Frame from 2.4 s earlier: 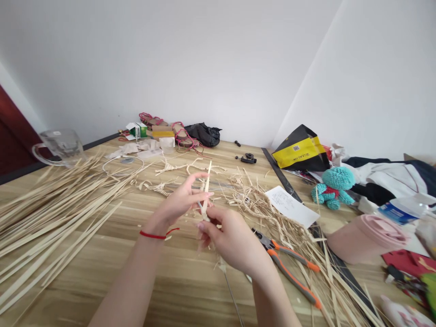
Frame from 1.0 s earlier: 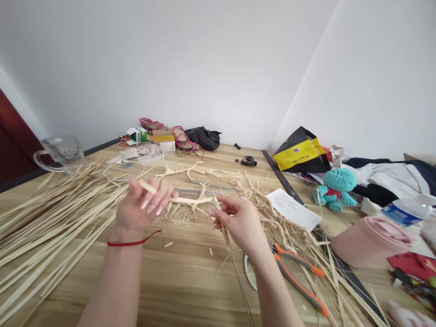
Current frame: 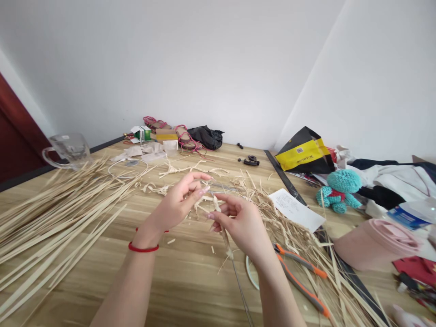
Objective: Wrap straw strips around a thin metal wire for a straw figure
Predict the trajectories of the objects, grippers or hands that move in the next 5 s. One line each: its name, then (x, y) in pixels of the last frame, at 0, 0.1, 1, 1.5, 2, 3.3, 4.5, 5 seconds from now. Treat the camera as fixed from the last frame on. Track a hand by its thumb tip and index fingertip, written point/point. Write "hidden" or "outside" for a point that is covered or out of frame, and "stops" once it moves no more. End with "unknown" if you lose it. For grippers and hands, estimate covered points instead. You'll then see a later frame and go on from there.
straw-wrapped metal wire with a loose straw end: (225, 234) (225, 234) (228, 235) (231, 233) (216, 219) (184, 216) (195, 249) (194, 250)
left hand: (207, 190)/(211, 181) (206, 189)/(210, 181) (216, 189)/(202, 171) (226, 189)/(223, 208) (215, 181)/(218, 186) (200, 175)/(201, 190) (213, 217)/(217, 221) (214, 218)/(213, 232)
right hand: (210, 215)/(211, 196) (209, 215)/(209, 196) (213, 207)/(223, 183) (216, 203)/(241, 171) (230, 189)/(224, 197) (235, 209)/(228, 212) (211, 229)/(205, 238) (213, 230)/(207, 241)

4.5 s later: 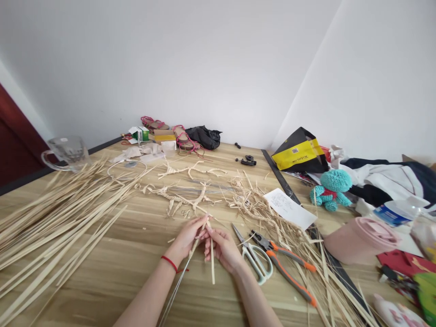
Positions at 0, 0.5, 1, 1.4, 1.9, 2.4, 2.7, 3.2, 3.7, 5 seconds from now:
straw-wrapped metal wire with a loose straw end: (194, 247) (193, 248) (193, 252) (195, 253) (195, 254) (196, 254) (196, 253) (197, 254) (197, 255) (204, 256)
left hand: (211, 217)/(214, 220) (212, 218)/(211, 231) (210, 221)/(215, 225) (210, 220)/(218, 225) (211, 223)/(217, 227) (212, 225)/(216, 227) (210, 222)/(215, 226) (215, 223)/(216, 230) (214, 225)/(217, 232) (219, 227)/(221, 233)
right hand: (209, 229)/(203, 237) (211, 230)/(205, 240) (212, 232)/(207, 241) (212, 236)/(208, 244) (212, 235)/(209, 243) (212, 238)/(209, 248) (212, 233)/(206, 245) (214, 236)/(210, 248) (214, 237)/(210, 250) (209, 237)/(210, 243)

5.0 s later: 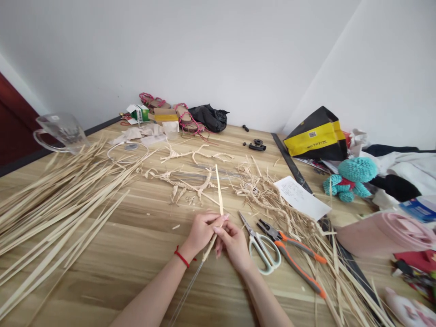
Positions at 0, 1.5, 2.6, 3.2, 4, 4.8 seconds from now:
right hand: (215, 228)/(216, 233) (216, 230)/(212, 234) (224, 222)/(217, 228) (226, 220)/(218, 228) (238, 214)/(234, 214) (250, 212)/(247, 204)

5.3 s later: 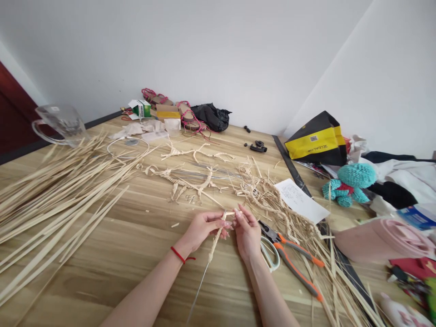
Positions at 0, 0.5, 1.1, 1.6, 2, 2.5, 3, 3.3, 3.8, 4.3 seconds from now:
right hand: (238, 214)/(240, 206) (236, 214)/(240, 204) (236, 214)/(237, 209) (236, 214)/(237, 210) (234, 214)/(233, 209) (236, 213)/(234, 207) (234, 212)/(228, 213) (238, 213)/(226, 212) (220, 222)/(226, 206) (215, 230)/(223, 209)

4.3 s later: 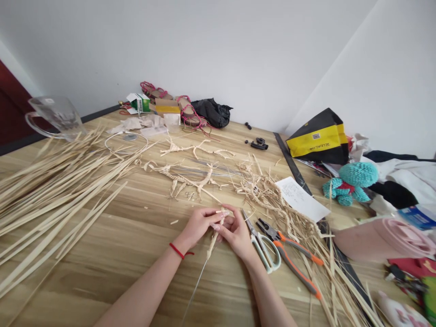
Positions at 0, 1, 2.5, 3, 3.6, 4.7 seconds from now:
straw-wrapped metal wire with a loose straw end: (213, 243) (218, 233) (222, 238) (223, 242) (228, 244) (214, 244)
left hand: (225, 215)/(225, 223) (195, 199)/(196, 209) (222, 218)/(219, 230) (227, 221)/(218, 236) (228, 223)/(219, 239) (214, 199)/(217, 210)
right hand: (215, 228)/(223, 207) (223, 218)/(228, 202) (228, 217)/(225, 215) (231, 209)/(225, 212) (233, 211)/(228, 214) (211, 216)/(214, 207)

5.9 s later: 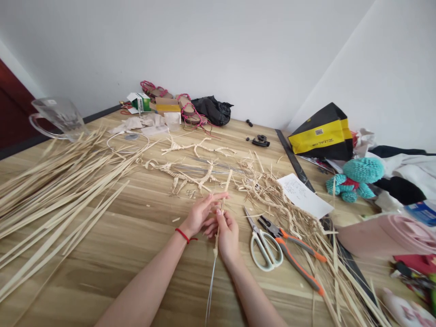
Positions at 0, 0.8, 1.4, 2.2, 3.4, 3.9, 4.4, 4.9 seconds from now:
left hand: (214, 195)/(227, 196) (223, 201)/(219, 185) (224, 194)/(222, 180) (218, 188)/(228, 205) (215, 203)/(211, 215) (210, 192)/(212, 193) (215, 199)/(220, 188) (216, 198)/(221, 189)
right hand: (218, 209)/(214, 215) (212, 211)/(209, 221) (220, 208)/(213, 216) (220, 210)/(214, 215) (220, 217)/(219, 205) stops

